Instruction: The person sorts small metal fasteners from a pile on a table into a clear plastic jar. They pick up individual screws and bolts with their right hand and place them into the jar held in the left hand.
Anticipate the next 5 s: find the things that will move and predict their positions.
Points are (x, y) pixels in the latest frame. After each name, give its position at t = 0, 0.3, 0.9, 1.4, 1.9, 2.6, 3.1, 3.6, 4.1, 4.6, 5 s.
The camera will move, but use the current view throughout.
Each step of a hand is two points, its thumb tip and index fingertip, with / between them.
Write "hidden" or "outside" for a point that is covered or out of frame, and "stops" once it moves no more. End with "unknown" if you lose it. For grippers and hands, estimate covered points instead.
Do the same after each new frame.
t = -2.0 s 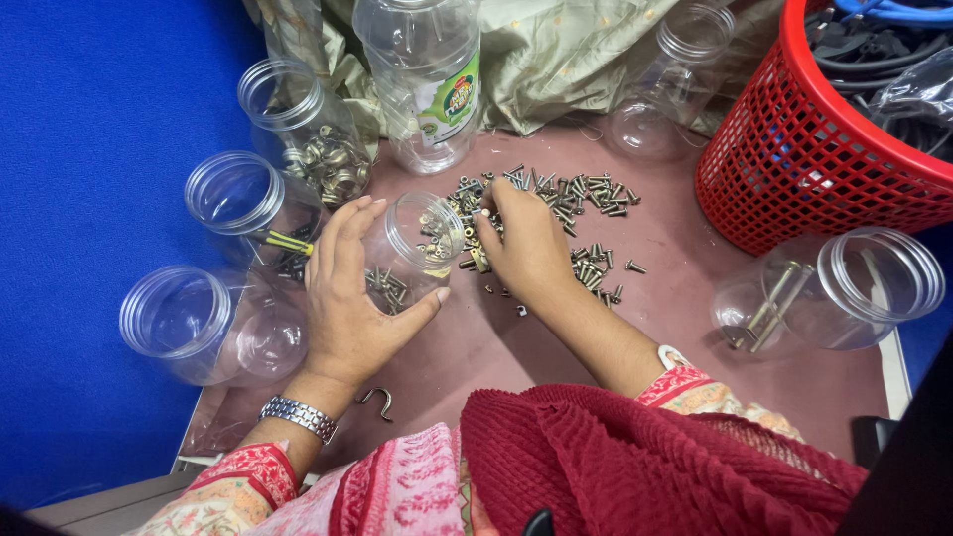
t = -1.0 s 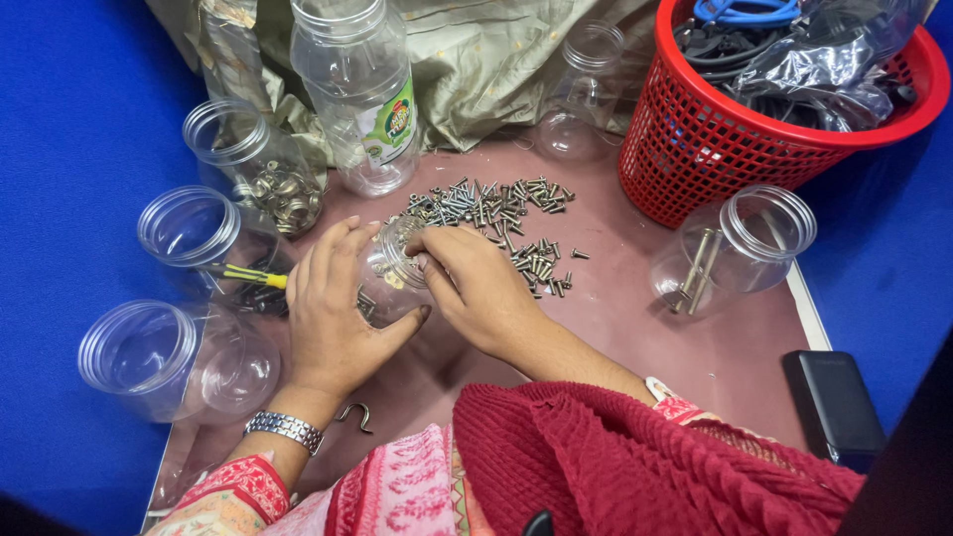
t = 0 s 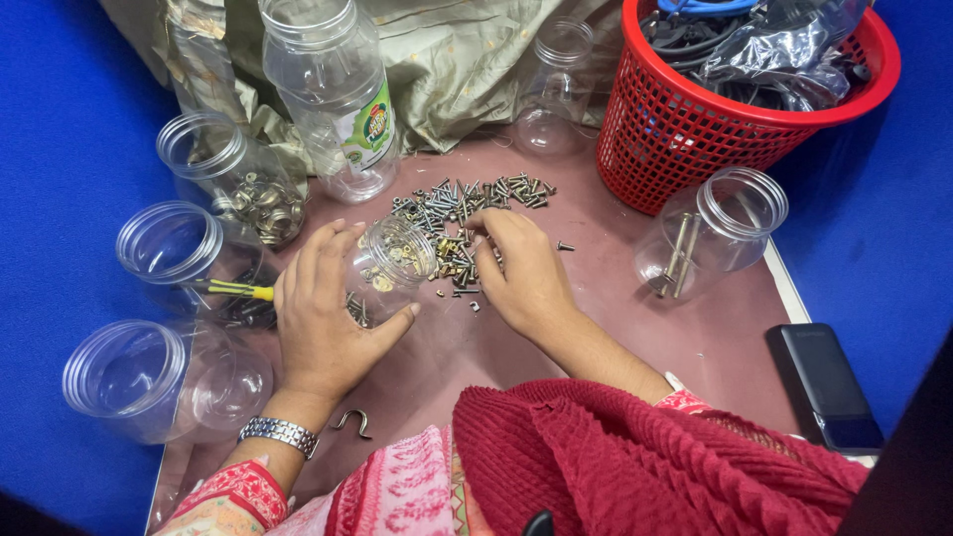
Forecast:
left hand: (412, 311)/(357, 227) (413, 309)/(356, 225) (408, 307)/(347, 225) stops
right hand: (483, 243)/(474, 228) (526, 249)/(525, 239) (486, 226)/(479, 219) (467, 233)/(465, 221) (478, 226)/(471, 210) (471, 230)/(458, 228) (468, 215)/(463, 206) (404, 265)/(399, 247) (480, 213)/(476, 210) (509, 246)/(506, 239) (496, 250)/(488, 244)

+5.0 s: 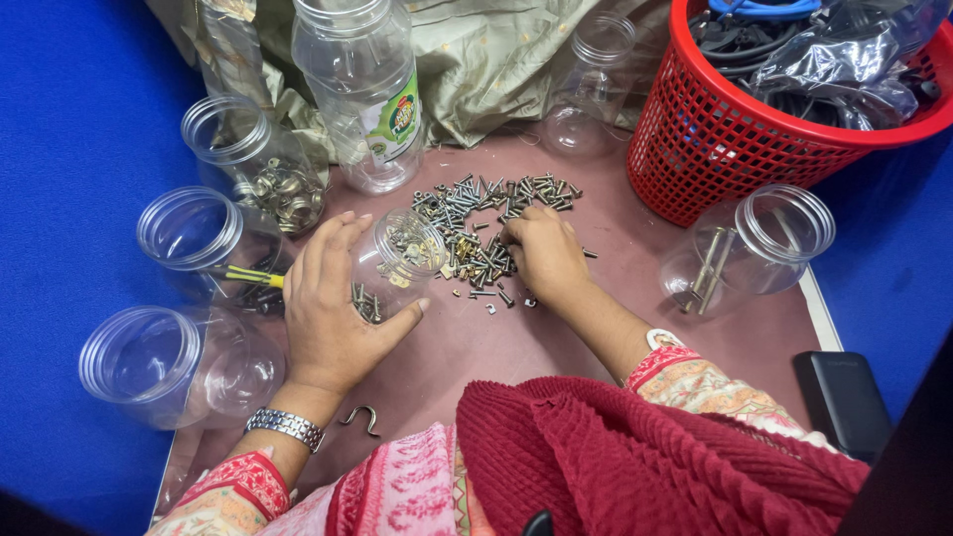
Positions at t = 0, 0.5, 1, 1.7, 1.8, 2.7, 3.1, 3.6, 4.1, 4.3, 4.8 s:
clear plastic jar of short screws: (389, 268) (385, 268) (384, 273) (370, 272) (369, 272) (373, 271) (374, 271) (375, 271) (379, 274) stops
left hand: (421, 305)/(365, 221) (420, 304)/(358, 220) (420, 309)/(354, 224) (405, 301)/(329, 226) (405, 302)/(329, 225) (412, 306)/(341, 224) (412, 305)/(341, 224) (413, 307)/(343, 227) (416, 311)/(351, 226) stops
right hand: (515, 249)/(508, 243) (463, 216)/(468, 201) (426, 262)/(418, 247) (517, 234)/(506, 228) (527, 238)/(518, 230) (452, 260)/(463, 242) (460, 245)/(465, 231) (423, 243)/(426, 226) (430, 272)/(424, 260) (438, 265)/(431, 252) (499, 261)/(499, 254)

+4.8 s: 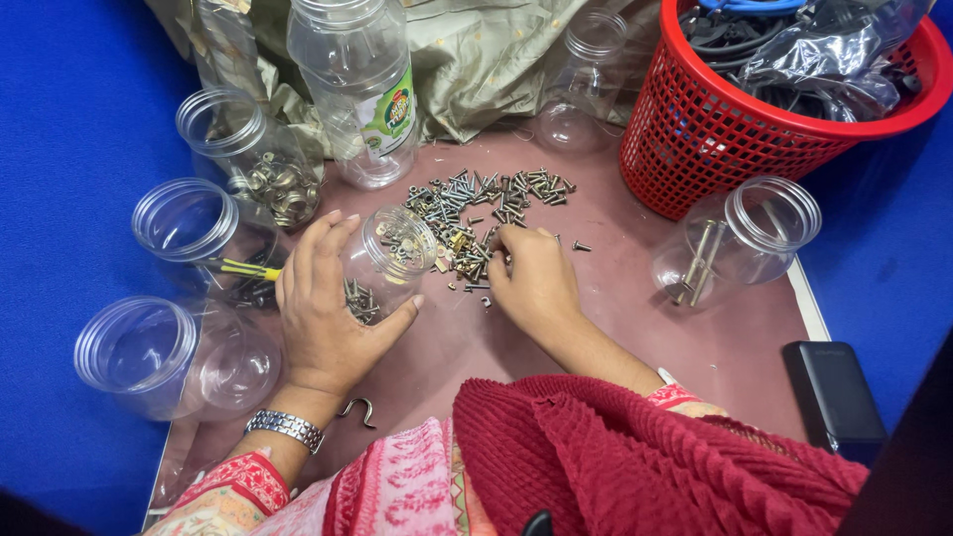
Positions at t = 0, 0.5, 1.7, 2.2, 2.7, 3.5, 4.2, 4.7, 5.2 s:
right hand: (498, 258)/(497, 251) (522, 237)/(502, 209) (471, 221)/(476, 213) (402, 258)/(391, 248) (470, 241)/(460, 232) (503, 279)/(479, 260) (493, 259)/(492, 254) (495, 263)/(494, 261) (470, 226)/(473, 215)

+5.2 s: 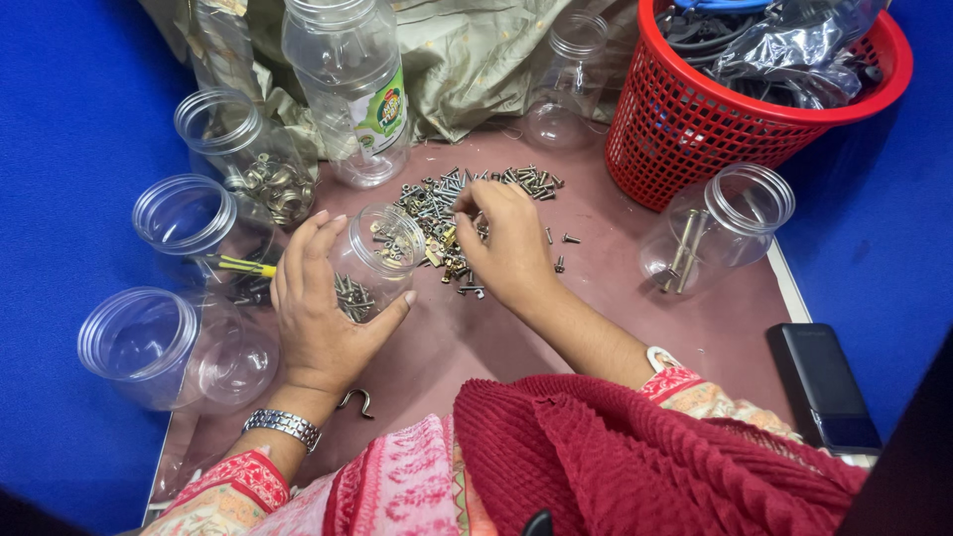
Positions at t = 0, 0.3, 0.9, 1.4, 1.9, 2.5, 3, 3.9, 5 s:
right hand: (462, 219)/(465, 209) (411, 254)/(394, 240) (435, 263)/(417, 256) (521, 243)/(513, 238) (478, 237)/(477, 230) (476, 240)/(461, 224) (469, 213)/(452, 209) (435, 268)/(416, 260) (512, 238)/(501, 231)

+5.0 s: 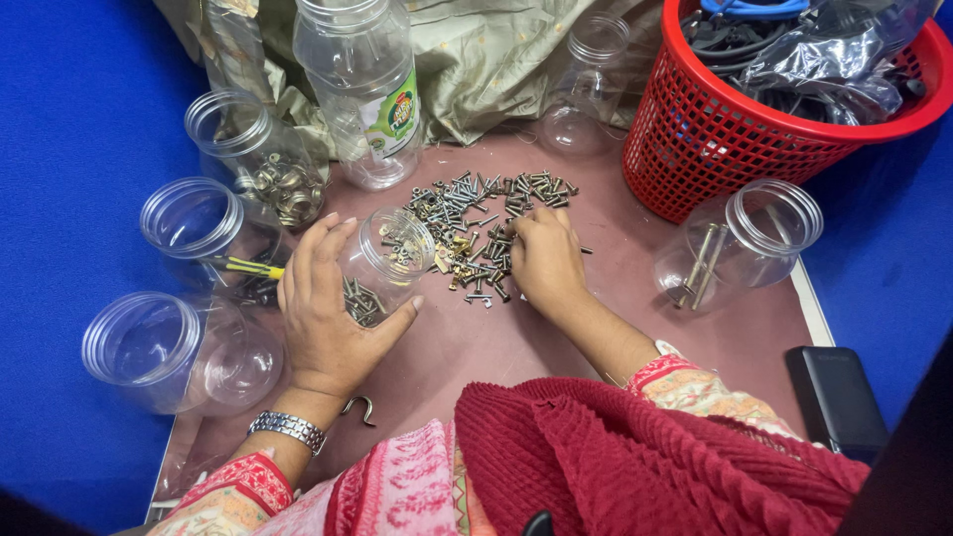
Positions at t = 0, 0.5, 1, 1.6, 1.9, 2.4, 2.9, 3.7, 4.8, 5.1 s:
right hand: (522, 242)/(510, 235) (511, 239)/(510, 237) (501, 239)/(504, 235) (436, 238)/(435, 223) (416, 274)/(407, 253) (420, 277)/(405, 259) (477, 235)/(466, 226) (530, 262)/(528, 240) (500, 250)/(504, 242) (465, 232)/(476, 223)

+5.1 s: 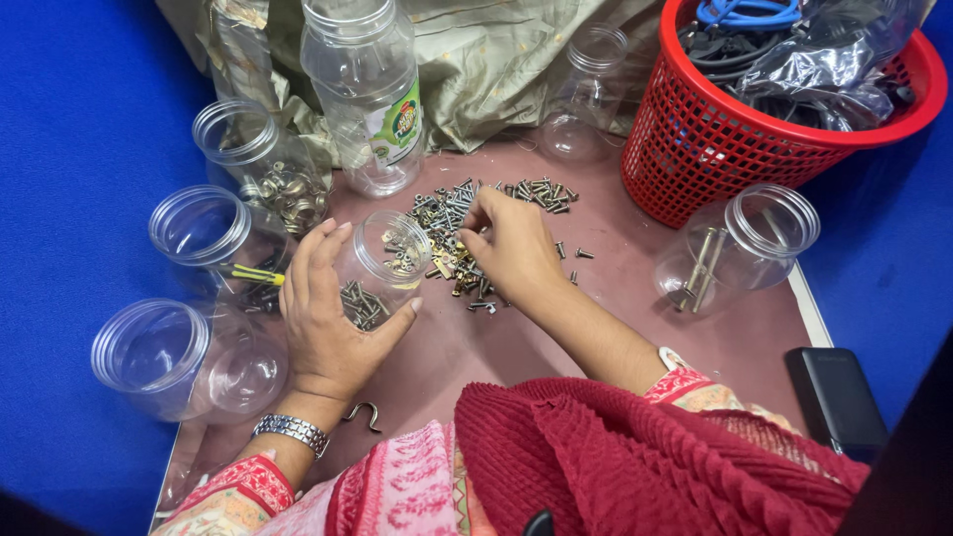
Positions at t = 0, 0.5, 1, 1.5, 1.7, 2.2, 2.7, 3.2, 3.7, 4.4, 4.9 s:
left hand: (415, 304)/(342, 227) (421, 312)/(349, 235) (423, 319)/(363, 238) (411, 308)/(332, 233) (411, 311)/(335, 236) (414, 312)/(341, 235) (414, 312)/(341, 236) (414, 310)/(341, 236) (418, 314)/(345, 238) stops
right hand: (465, 236)/(475, 227) (415, 262)/(397, 255) (438, 289)/(413, 278) (510, 245)/(498, 241) (537, 254)/(529, 250) (546, 265)/(538, 261) (533, 265)/(517, 253) (532, 261)/(531, 254) (531, 261)/(535, 260) (436, 249)/(425, 238) (423, 296)/(401, 284)

